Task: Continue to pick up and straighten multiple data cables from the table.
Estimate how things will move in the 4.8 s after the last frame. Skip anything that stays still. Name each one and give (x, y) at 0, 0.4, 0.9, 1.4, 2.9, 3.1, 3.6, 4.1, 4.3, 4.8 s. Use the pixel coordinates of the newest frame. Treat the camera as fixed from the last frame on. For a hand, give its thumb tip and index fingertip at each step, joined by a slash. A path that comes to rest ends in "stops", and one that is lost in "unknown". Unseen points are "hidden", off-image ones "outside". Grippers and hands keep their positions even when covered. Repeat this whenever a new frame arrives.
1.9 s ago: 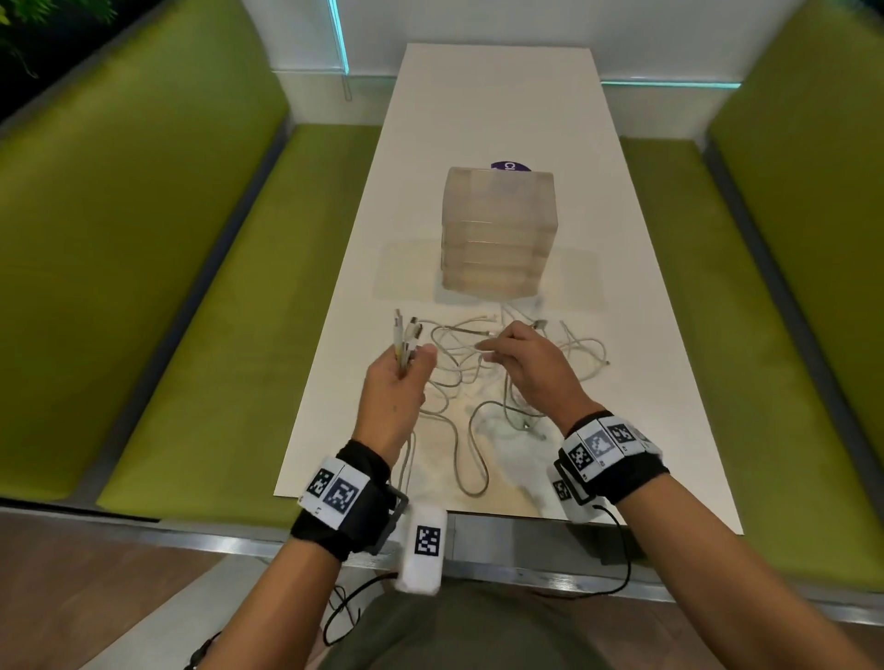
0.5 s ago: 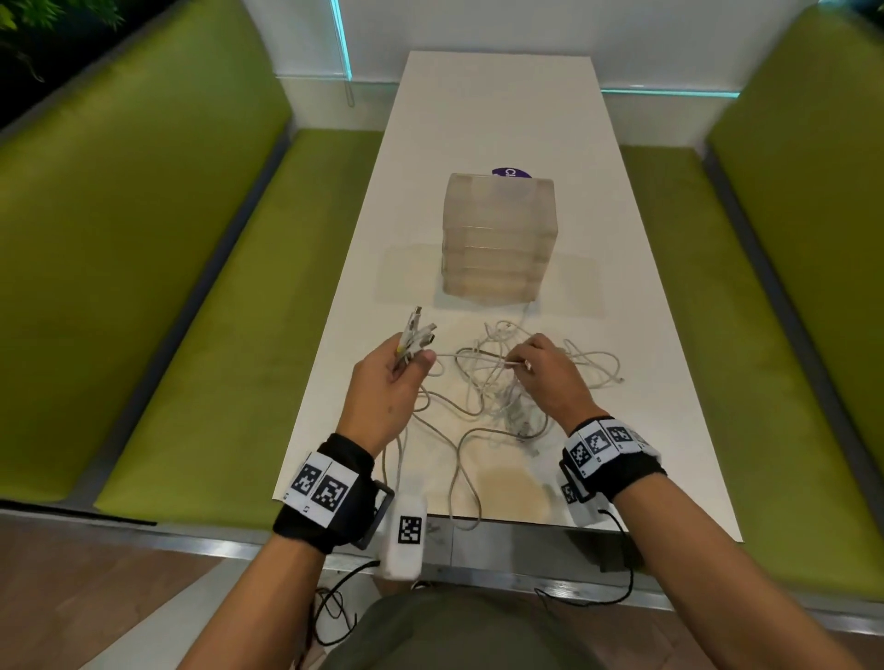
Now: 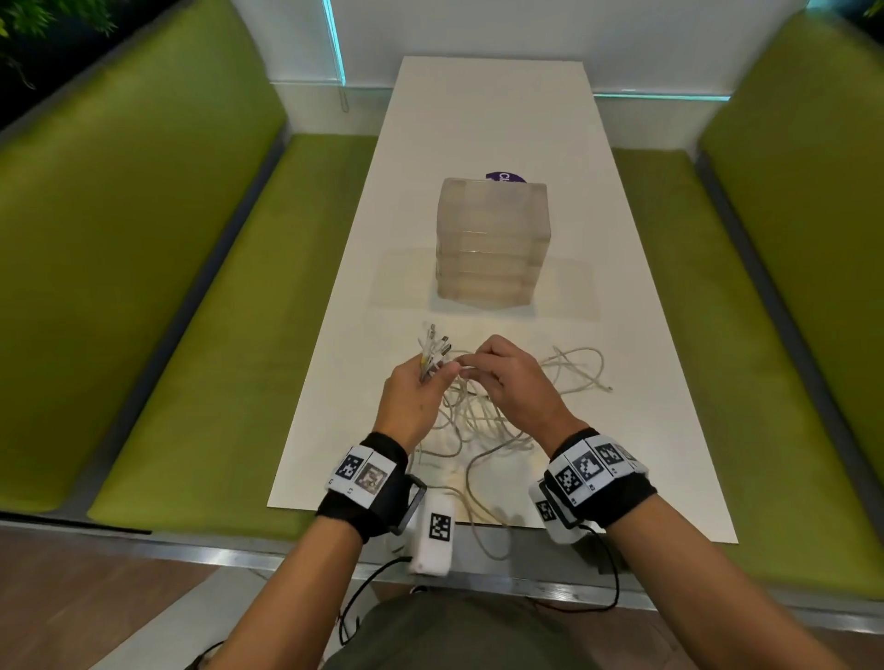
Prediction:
bundle of data cables: (432, 356) (431, 357) (412, 346) (407, 341) (431, 399) (424, 401) (395, 395) (373, 377) (369, 377) (368, 371)
white data cable: (463, 367) (464, 373) (459, 343) (464, 345) (450, 394) (452, 407) (441, 450) (442, 507) (462, 549) (471, 554)
left hand: (456, 357)/(451, 373) (457, 362)/(456, 378) (433, 350)/(436, 361) (424, 343)/(422, 360) (433, 429)/(419, 437) (441, 419)/(438, 441) (415, 405)/(422, 417) (391, 380)/(396, 406) (389, 379)/(393, 405) (387, 375)/(393, 399)
right hand: (467, 369)/(458, 358) (461, 376)/(474, 361) (480, 355)/(481, 351) (470, 345)/(470, 348) (452, 399)/(429, 367) (452, 399)/(443, 398) (454, 448)/(437, 427) (463, 511)/(441, 468) (492, 578)/(437, 495) (502, 522)/(450, 500)

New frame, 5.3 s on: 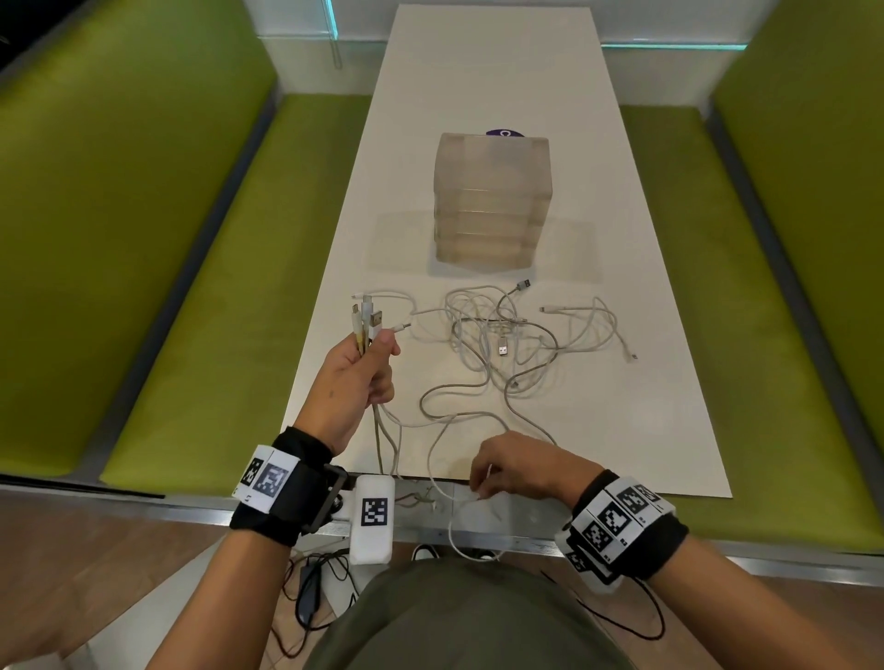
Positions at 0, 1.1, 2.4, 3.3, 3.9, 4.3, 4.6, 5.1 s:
bundle of data cables: (365, 329) (381, 342) (389, 345) (308, 327) (418, 347) (413, 343) (252, 318) (425, 352)
white data cable: (456, 500) (427, 465) hidden hidden hidden hidden hidden hidden
grey braided data cable: (497, 387) (489, 397) (498, 379) (436, 397) (452, 370) (445, 369) (391, 358) (451, 410)
left hand: (384, 333)/(391, 358) (404, 347)/(408, 366) (406, 345)/(424, 364) (324, 315)/(334, 328) (435, 344)/(461, 350) (442, 348)/(457, 359) (277, 304)/(293, 320) (455, 356)/(454, 379)
right hand: (479, 493)/(474, 488) (498, 424)/(497, 418) (489, 343)/(475, 340) (474, 416)/(470, 437) (456, 354)/(450, 377) (437, 375)/(442, 405) (490, 377)/(488, 403) (457, 343)/(449, 364)

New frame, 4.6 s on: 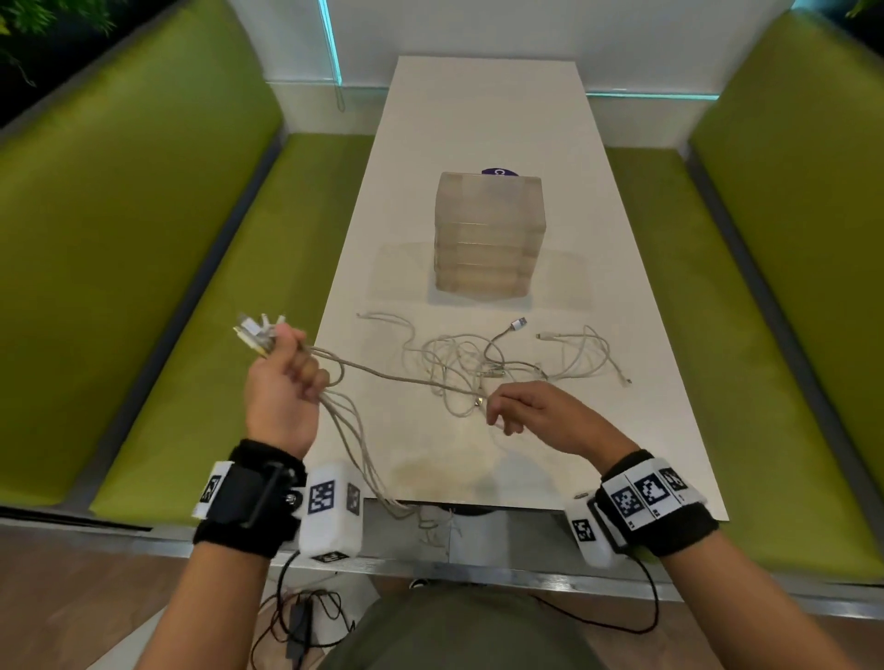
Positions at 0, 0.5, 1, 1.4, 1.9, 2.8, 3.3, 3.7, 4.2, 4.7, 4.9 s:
bundle of data cables: (265, 341) (430, 375) (275, 352) (430, 375) (336, 345) (393, 347) (367, 345) (360, 343) (441, 404) (432, 390) (433, 389)
grey braided data cable: (401, 378) (459, 427) (374, 363) (449, 428) (409, 345) (426, 378) (416, 365) (415, 366) (443, 451) (449, 451) (450, 439)
left hand: (289, 328)/(304, 343) (459, 379)/(457, 401) (304, 341)/(306, 351) (456, 389)/(444, 404) (363, 348)/(365, 364) (421, 348)/(421, 367) (397, 344)/(391, 376) (393, 344)/(386, 371) (457, 426)/(453, 437) (451, 403)/(454, 422) (454, 395)/(461, 410)
right hand: (491, 399)/(490, 425) (460, 366)/(453, 386) (499, 389)/(494, 407) (462, 375)/(457, 391) (508, 370)/(499, 382) (457, 370)/(457, 373) (484, 347)/(482, 345) (494, 364)/(494, 361) (467, 407)/(477, 396) (455, 427)/(468, 422) (453, 414)/(466, 412)

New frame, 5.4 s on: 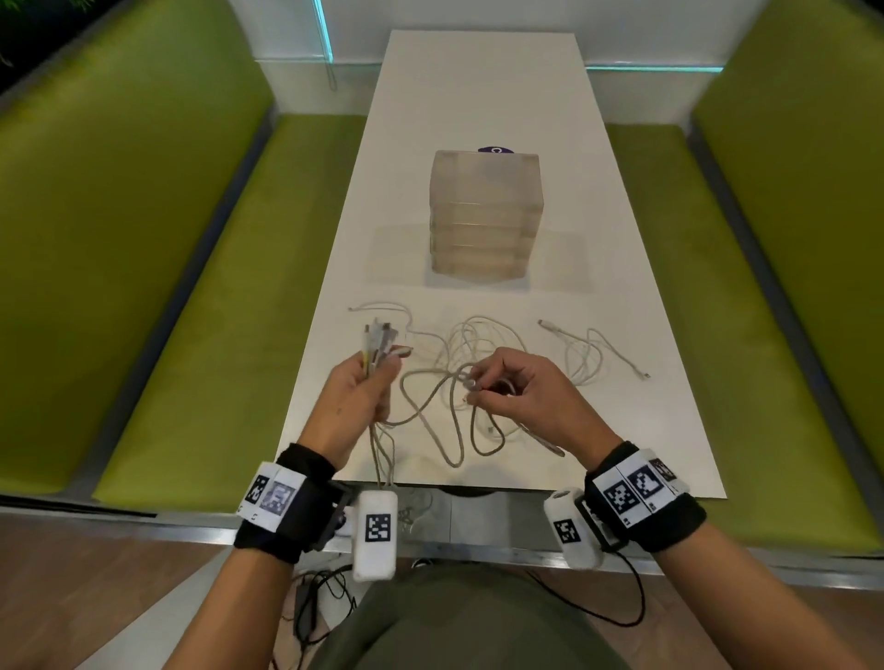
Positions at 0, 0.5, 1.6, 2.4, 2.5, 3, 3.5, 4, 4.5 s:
bundle of data cables: (376, 351) (334, 329) (341, 322) (353, 329) (363, 326) (415, 327) (397, 323) (331, 297) (414, 322)
grey braided data cable: (449, 407) (447, 436) (447, 432) (424, 430) (425, 427) hidden hidden hidden hidden
white USB cable: (580, 348) (580, 348) (580, 348) (520, 375) (520, 379) (455, 358) (455, 371) (450, 348) (454, 360)
left hand: (393, 360)/(407, 353) (354, 331)/(363, 350) (362, 324)/(371, 344) (377, 331)/(390, 345) (384, 328)/(400, 345) (432, 328)/(459, 318) (415, 327)/(432, 339) (358, 298)/(371, 309) (442, 324)/(447, 320)
right hand: (472, 400)/(484, 394) (482, 521)/(480, 511) (473, 468)/(458, 467) (535, 358)/(525, 361) (538, 358)/(517, 367) (450, 314)/(459, 305) (447, 358)/(436, 342) (477, 360)/(477, 363) (444, 326)/(440, 345)

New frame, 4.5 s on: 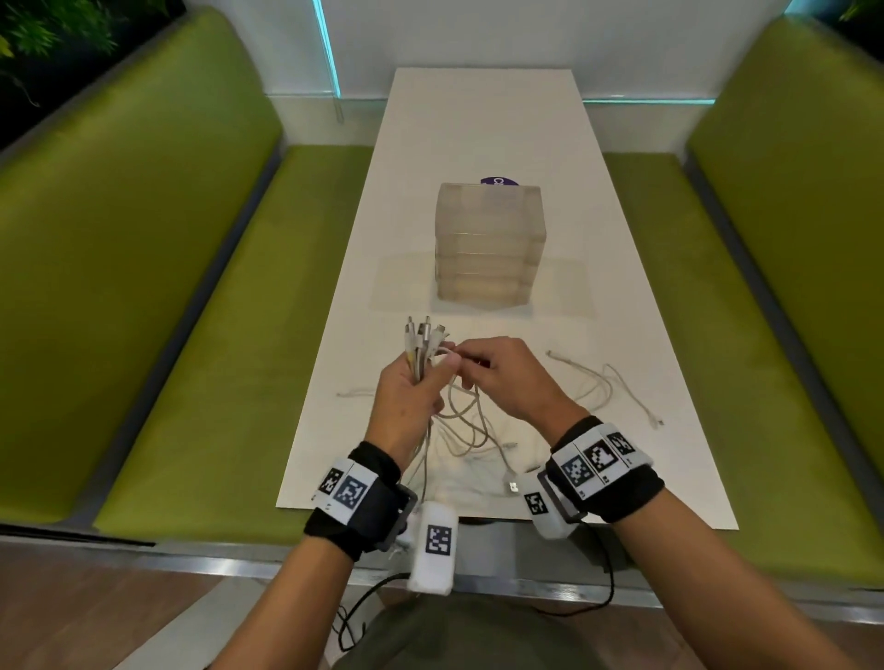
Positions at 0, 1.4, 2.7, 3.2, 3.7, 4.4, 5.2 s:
bundle of data cables: (421, 354) (328, 325) (439, 375) (409, 395) (339, 369) (325, 363) (350, 354)
white USB cable: (463, 394) (430, 341) (471, 303) (464, 429) (443, 472) (444, 452) (448, 452)
left hand: (449, 356)/(454, 351) (358, 315)/(354, 329) (458, 387)/(455, 406) (436, 415)/(431, 417) (364, 369)/(368, 386) (352, 360)/(354, 375) (373, 355)/(376, 370)
right hand: (451, 357)/(448, 376) (498, 362)/(503, 365) (459, 384)/(470, 309) (465, 431)/(471, 435) (480, 511)/(488, 501) (460, 465)/(446, 471) (442, 520)/(454, 528)

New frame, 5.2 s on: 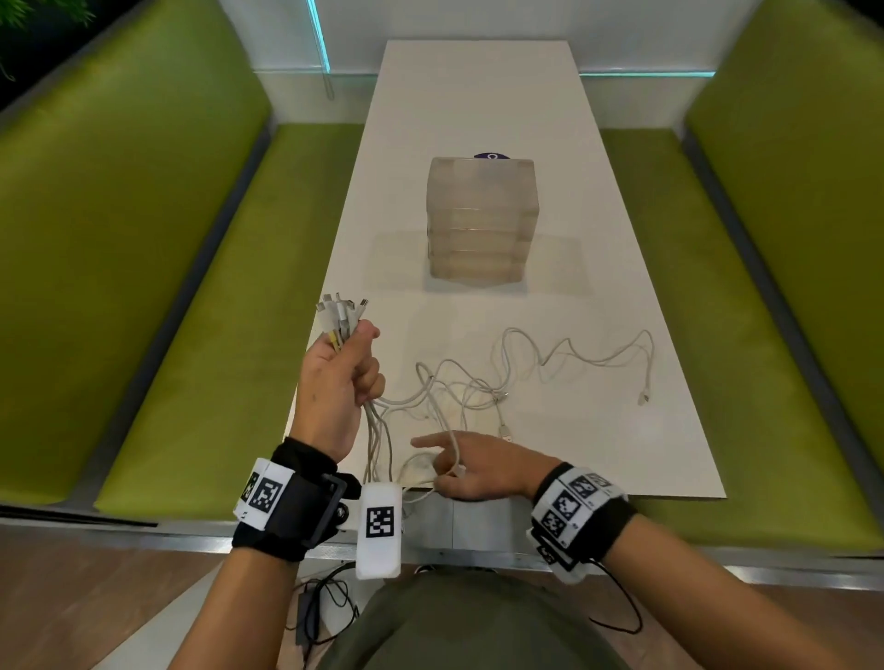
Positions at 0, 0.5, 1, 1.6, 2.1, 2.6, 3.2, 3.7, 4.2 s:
bundle of data cables: (340, 326) (317, 327) (324, 330) (357, 317) (394, 303) (297, 275) (362, 304) (271, 309) (243, 313)
white USB cable: (439, 421) (441, 442) (404, 437) hidden hidden hidden hidden hidden hidden
short white USB cable: (472, 392) (472, 392) (468, 395) (474, 346) (439, 341) (416, 309) (412, 326) (340, 295) (324, 310)
thin white data cable: (564, 348) (564, 348) (564, 348) (564, 348) (564, 348) (564, 348) (529, 315) (482, 326) (516, 344)
left hand: (363, 328)/(366, 342) (343, 325)/(346, 340) (348, 329)/(354, 343) (378, 316)/(399, 331) (411, 297)/(435, 297) (318, 264)/(338, 278) (393, 293)/(392, 312) (306, 302)/(301, 313) (278, 304)/(268, 320)
right hand: (435, 491)/(447, 498) (445, 512)/(468, 501) (507, 418)/(504, 416) (492, 273)/(489, 268) (422, 309)/(445, 304) (449, 323)/(448, 336) (405, 304)/(414, 323) (443, 305)/(437, 310) (532, 323)/(529, 338)

